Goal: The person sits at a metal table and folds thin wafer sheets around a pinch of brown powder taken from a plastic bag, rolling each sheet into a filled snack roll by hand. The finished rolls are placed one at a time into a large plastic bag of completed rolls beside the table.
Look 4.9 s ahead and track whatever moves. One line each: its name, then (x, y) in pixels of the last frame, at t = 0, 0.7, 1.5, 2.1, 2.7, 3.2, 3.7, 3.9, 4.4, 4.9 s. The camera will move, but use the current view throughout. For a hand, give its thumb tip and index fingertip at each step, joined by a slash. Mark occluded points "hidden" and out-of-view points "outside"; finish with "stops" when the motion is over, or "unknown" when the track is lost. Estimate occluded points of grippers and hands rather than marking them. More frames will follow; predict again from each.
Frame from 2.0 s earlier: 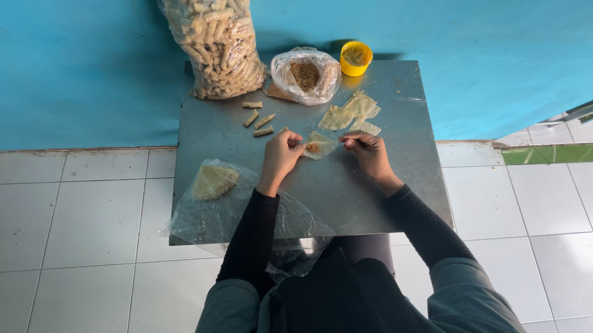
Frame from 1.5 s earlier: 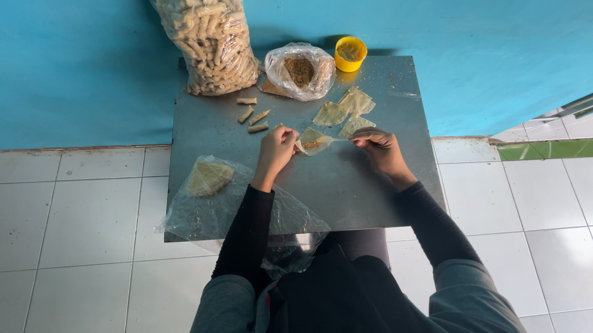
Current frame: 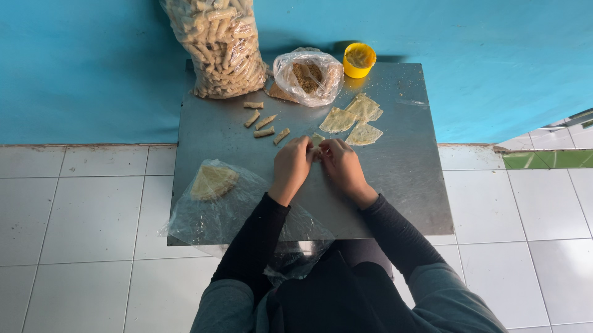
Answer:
thin wafer sheet: (316, 144) (314, 140) (312, 139) (312, 138) (315, 148) (316, 141) (263, 109) (262, 111) (260, 117) (260, 117)
thin wafer sheet: (337, 120) (337, 120) (337, 120) (337, 120) (337, 120) (334, 118) (315, 132) (318, 133) (326, 134) (325, 136)
left hand: (315, 151)/(310, 146) (316, 148)/(308, 145) (314, 140)/(301, 136) (306, 133)/(301, 130) (311, 150)/(305, 148) (321, 142)/(309, 137) (272, 109)/(261, 109) (282, 113)/(265, 107) (316, 138)/(308, 133) (305, 142)/(305, 138)
right hand: (323, 153)/(323, 144) (317, 146)/(317, 141) (315, 135)/(321, 132) (315, 133)/(322, 127) (323, 146)/(324, 140) (322, 121)/(327, 115) (315, 134)/(319, 130) (316, 106)/(324, 96) (331, 70)/(332, 67) (336, 83)/(333, 81)

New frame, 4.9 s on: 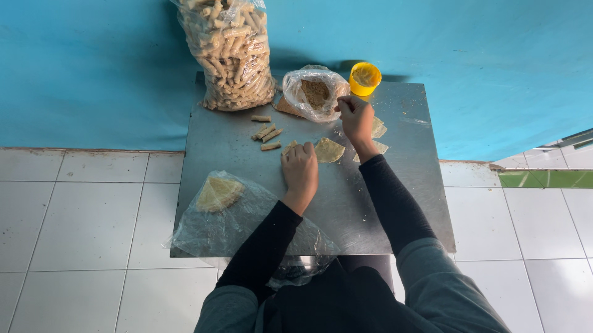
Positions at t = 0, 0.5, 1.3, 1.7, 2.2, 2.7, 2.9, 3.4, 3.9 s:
small clear plastic spoon: (328, 101) (328, 99) (336, 145) (333, 153) (346, 149) (327, 101) hidden hidden hidden
left hand: (308, 156)/(308, 151) (311, 150)/(310, 145) (310, 151)/(305, 143) (307, 149)/(302, 142) (309, 144)/(307, 144) (316, 152)/(314, 145) (319, 153)/(316, 145) (320, 157)/(317, 146) (318, 167)/(316, 157)
right hand: (340, 99)/(337, 97) (340, 98)/(338, 95) (358, 145)/(353, 142) (357, 158)/(349, 152) (371, 155)/(364, 149) (336, 113)/(338, 104) (340, 150)/(342, 140) (330, 155)/(333, 148) (326, 165)/(320, 156)

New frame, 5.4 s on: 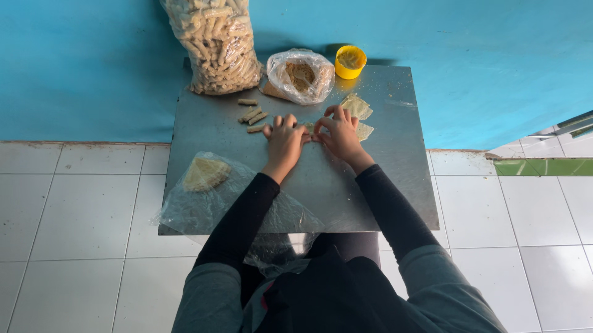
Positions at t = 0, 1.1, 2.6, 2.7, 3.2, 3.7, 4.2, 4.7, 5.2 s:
thin wafer sheet: (309, 134) (310, 119) hidden hidden hidden hidden hidden hidden hidden
thin wafer sheet: (364, 131) (364, 131) (319, 128) (318, 128) (316, 130) stops
small clear plastic spoon: hidden hidden (316, 77) (319, 78) (318, 91) (330, 116) (329, 137) (337, 140) (341, 103)
left hand: (311, 136)/(305, 134) (302, 103)/(298, 104) (311, 141)/(305, 138) (312, 139)/(308, 137) (308, 141)/(304, 137) (303, 139)/(301, 136) (302, 139)/(299, 135) (306, 136)/(301, 135) (312, 140)/(307, 136)
right hand: (315, 139)/(316, 133) (310, 100)/(314, 100) (325, 75)/(326, 71) (330, 77)/(329, 72) (330, 85)/(327, 83) (355, 117)/(350, 114) (350, 141)/(344, 136) (362, 146)/(354, 140) (357, 105)/(358, 103)

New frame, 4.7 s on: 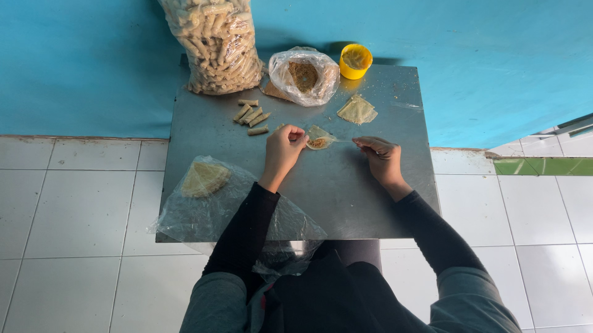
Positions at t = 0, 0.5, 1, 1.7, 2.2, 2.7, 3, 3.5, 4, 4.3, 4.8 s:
thin wafer sheet: (319, 139) (321, 139) (321, 139) (315, 139) (314, 136) (315, 138) (315, 136) (315, 138) (314, 133) (313, 124) (314, 121)
small clear plastic spoon: (338, 140) (344, 102) hidden hidden hidden hidden hidden hidden hidden hidden hidden
left hand: (307, 135)/(302, 134) (313, 140)/(308, 136) (315, 143)/(313, 141) (314, 145)/(310, 142) (314, 142)/(310, 141) (312, 132)/(310, 134) (309, 136)/(309, 136) (313, 140)/(309, 136) (315, 139)/(310, 132) (308, 125)/(303, 127) (317, 124)/(310, 120)
right hand: (364, 146)/(356, 140) (359, 105)/(361, 102) (338, 133)/(341, 130) (321, 147)/(321, 140) (318, 147)/(318, 140) (314, 131)/(316, 127) (317, 137)/(319, 132) (319, 137)/(320, 131) (318, 130)/(319, 125) (316, 122)/(321, 119) (338, 116)/(345, 107)

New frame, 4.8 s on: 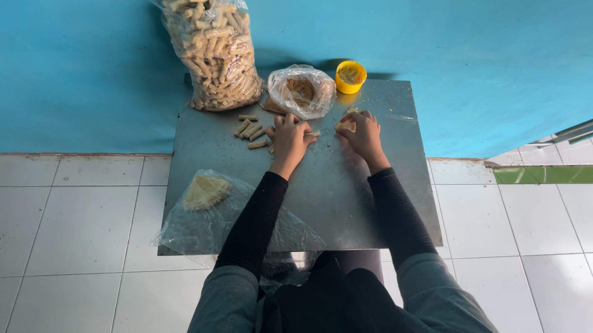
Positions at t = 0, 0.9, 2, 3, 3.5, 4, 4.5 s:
thin wafer sheet: (347, 125) (328, 146) stops
small clear plastic spoon: hidden hidden (311, 91) (317, 99) (341, 121) (340, 149) (354, 151)
left hand: (316, 137)/(309, 133) (304, 137)/(298, 135) (318, 144)/(318, 141) stops
right hand: (337, 129)/(343, 120) (331, 138)/(333, 134) (323, 97)/(321, 92) (327, 91)/(325, 93) (363, 120)/(358, 121) (358, 150)/(355, 146) (375, 154)/(373, 150)

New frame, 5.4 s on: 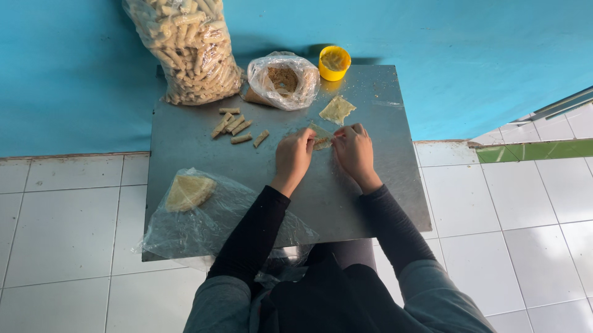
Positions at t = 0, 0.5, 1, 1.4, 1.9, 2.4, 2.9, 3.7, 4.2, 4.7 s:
thin wafer sheet: (321, 139) (314, 132) (314, 134) (312, 136) (309, 130) (311, 137) (310, 141) (307, 133) (204, 115) hidden
thin wafer sheet: (337, 110) (337, 110) (337, 110) (337, 110) (337, 110) (337, 110) (337, 110) (337, 108) (326, 119) (310, 126)
left hand: (313, 140)/(312, 135) (312, 140)/(312, 135) (312, 143)/(309, 139) (310, 133)/(306, 131) (308, 130)/(300, 128) (308, 138)/(302, 137) (305, 143)/(303, 141) (309, 133)/(304, 128) (215, 110)/(210, 114) (281, 123)/(276, 119)
right hand: (334, 140)/(338, 135) (319, 143)/(318, 136) (316, 148)/(316, 139) (311, 136)/(317, 129) (312, 130)/(319, 126) (316, 136)/(318, 131) (316, 142)/(316, 139) (322, 108)/(324, 104) (315, 122)/(322, 108) (309, 122)/(309, 117)

